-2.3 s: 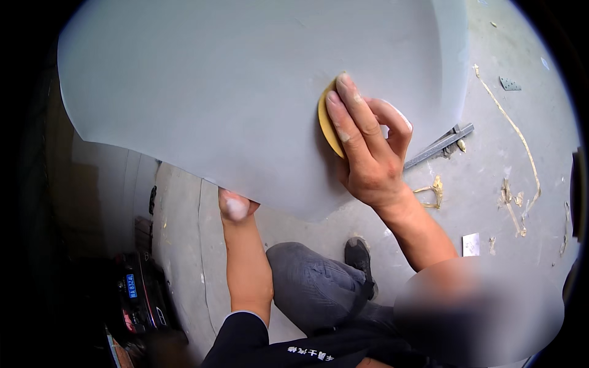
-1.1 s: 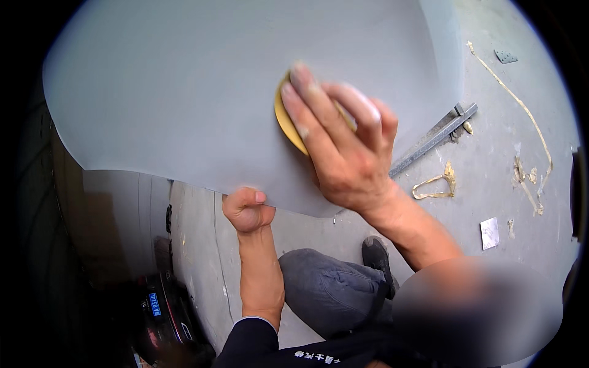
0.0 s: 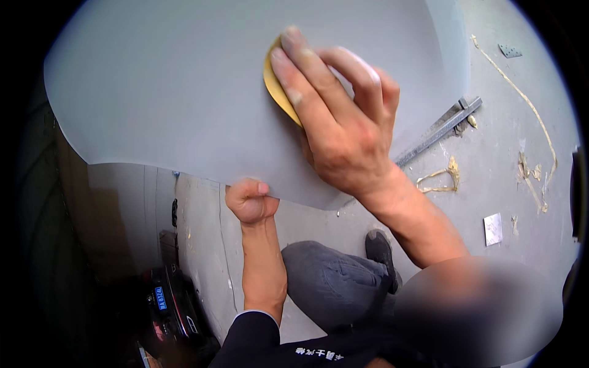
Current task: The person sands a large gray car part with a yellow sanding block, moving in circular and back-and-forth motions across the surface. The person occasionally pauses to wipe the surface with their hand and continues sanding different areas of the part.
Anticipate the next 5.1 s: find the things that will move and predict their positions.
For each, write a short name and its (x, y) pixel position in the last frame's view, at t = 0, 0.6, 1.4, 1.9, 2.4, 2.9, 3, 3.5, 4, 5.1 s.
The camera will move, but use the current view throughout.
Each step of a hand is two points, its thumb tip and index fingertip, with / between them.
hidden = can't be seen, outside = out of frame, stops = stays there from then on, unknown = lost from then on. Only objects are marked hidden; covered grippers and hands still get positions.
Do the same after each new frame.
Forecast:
yellow folded sandpaper disc: (280, 85) (301, 107) (372, 128) (331, 122) (313, 111) (355, 130) (308, 110) (346, 128) (333, 126) (296, 110)
right hand: (303, 112)/(291, 79) (325, 109)/(296, 84) (381, 121)/(362, 104) (354, 125)/(326, 104) (338, 116)/(303, 85) (369, 126)/(347, 106) (327, 113)/(299, 89) (364, 127)/(339, 104) (353, 127)/(328, 104) (322, 117)/(294, 89)

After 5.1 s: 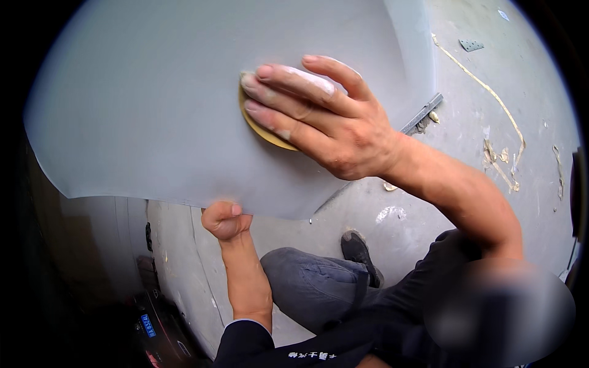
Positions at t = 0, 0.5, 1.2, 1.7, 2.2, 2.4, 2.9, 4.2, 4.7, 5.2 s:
yellow folded sandpaper disc: (265, 128) (285, 134) (269, 126) (293, 132) (335, 145) (280, 126) (301, 155) (259, 126) (304, 150) (426, 91)
left hand: (227, 215)/(219, 167) (226, 217)/(220, 165) (228, 215)/(219, 166) (226, 217)/(217, 166) (224, 217)/(216, 171) (223, 217)/(217, 171) (220, 216)/(214, 168) (220, 216)/(214, 169) (218, 208)/(212, 162) (212, 206)/(203, 166)
right hand: (290, 132)/(262, 106) (307, 135)/(278, 111) (289, 131)/(259, 108) (314, 131)/(280, 109) (339, 144)/(316, 123) (303, 130)/(272, 109) (315, 151)/(283, 134) (281, 137)/(259, 110) (307, 151)/(288, 128) (454, 111)/(438, 72)

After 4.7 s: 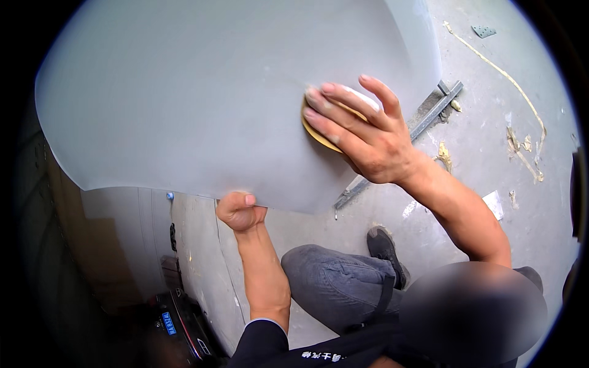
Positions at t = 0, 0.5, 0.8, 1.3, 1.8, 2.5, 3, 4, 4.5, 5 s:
yellow folded sandpaper disc: (322, 132) (440, 63) (446, 49) (453, 42) (379, 101) (399, 101) (348, 101) (322, 99) (306, 84) (325, 94)
left hand: (238, 198)/(231, 153) (231, 196)/(222, 156) (265, 194)/(167, 162) (362, 219)/(382, 186) (380, 119)/(377, 110) (326, 214)/(321, 190) (168, 243)/(162, 228) (232, 196)/(233, 156) stops
right hand: (325, 133)/(304, 110) (471, 81)/(449, 45) (480, 54)/(456, 35) (487, 57)/(470, 32) (410, 108)/(407, 89) (400, 119)/(388, 73) (349, 125)/(340, 62) (331, 109)/(327, 96) (322, 92)/(313, 83) (336, 100)/(329, 92)

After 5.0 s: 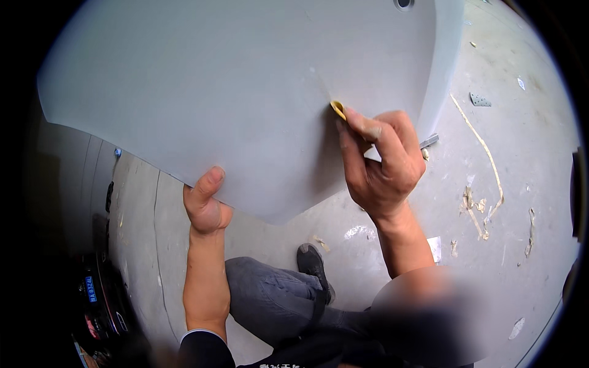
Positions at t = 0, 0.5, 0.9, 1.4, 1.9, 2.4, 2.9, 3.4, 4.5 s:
yellow folded sandpaper disc: (340, 111) (326, 66) (346, 109) (333, 63) (330, 76) (352, 105) (336, 87) (328, 52) (341, 96)
left hand: (204, 175)/(215, 136) (205, 170)/(221, 132) (211, 168)/(223, 132) (214, 167)/(229, 131) (221, 166)/(231, 128) (218, 162)/(227, 126) (215, 163)/(225, 127) (218, 163)/(236, 126) (210, 158)/(230, 127)
right hand: (345, 120)/(346, 112) (340, 86)/(340, 77) (348, 116)/(351, 109) (342, 82)/(345, 73) (340, 90)/(340, 80) (357, 114)/(357, 107) (348, 103)/(347, 96) (341, 67)/(339, 60) (348, 106)/(348, 102)

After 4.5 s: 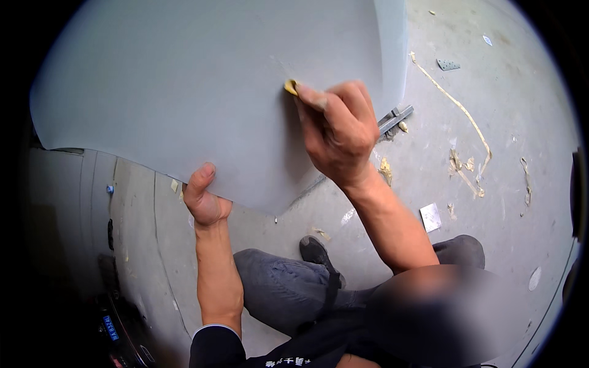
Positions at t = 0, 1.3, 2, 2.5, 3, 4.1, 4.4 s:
yellow folded sandpaper disc: (293, 88) (262, 55) (300, 123) (272, 54) (267, 67) (269, 65) (310, 105)
left hand: (196, 170)/(208, 139) (198, 175)/(221, 149) (196, 172)/(213, 145) (194, 174)/(215, 150) (194, 171)/(214, 149) (202, 171)/(210, 135) (199, 172)/(214, 136)
right hand: (302, 95)/(298, 91) (283, 69)/(276, 63) (303, 122)/(302, 117) (287, 70)/(283, 63) (286, 91)/(282, 86) (294, 80)/(279, 61) (316, 122)/(308, 100)

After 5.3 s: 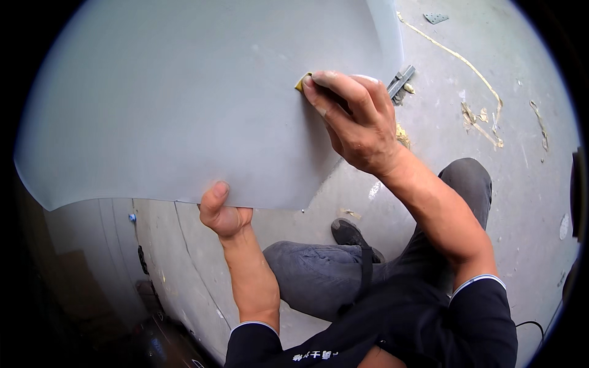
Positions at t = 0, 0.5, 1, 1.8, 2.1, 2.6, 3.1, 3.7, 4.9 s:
yellow folded sandpaper disc: (304, 84) (269, 58) (261, 44) (248, 38) (248, 32) (255, 75) (272, 86) (296, 85) (304, 98)
left hand: (209, 192)/(211, 145) (209, 196)/(214, 149) (214, 197)/(219, 153) (214, 194)/(221, 153) (216, 198)/(222, 155) (220, 190)/(225, 150) (216, 186)/(219, 147) (221, 188)/(219, 142) (213, 187)/(215, 140)
right hand: (318, 104)/(305, 87) (300, 83)/(278, 64) (284, 74)/(270, 52) (284, 60)/(253, 39) (280, 63)/(252, 41) (283, 87)/(259, 64) (284, 109)/(270, 85) (307, 101)/(290, 83) (318, 116)/(295, 97)

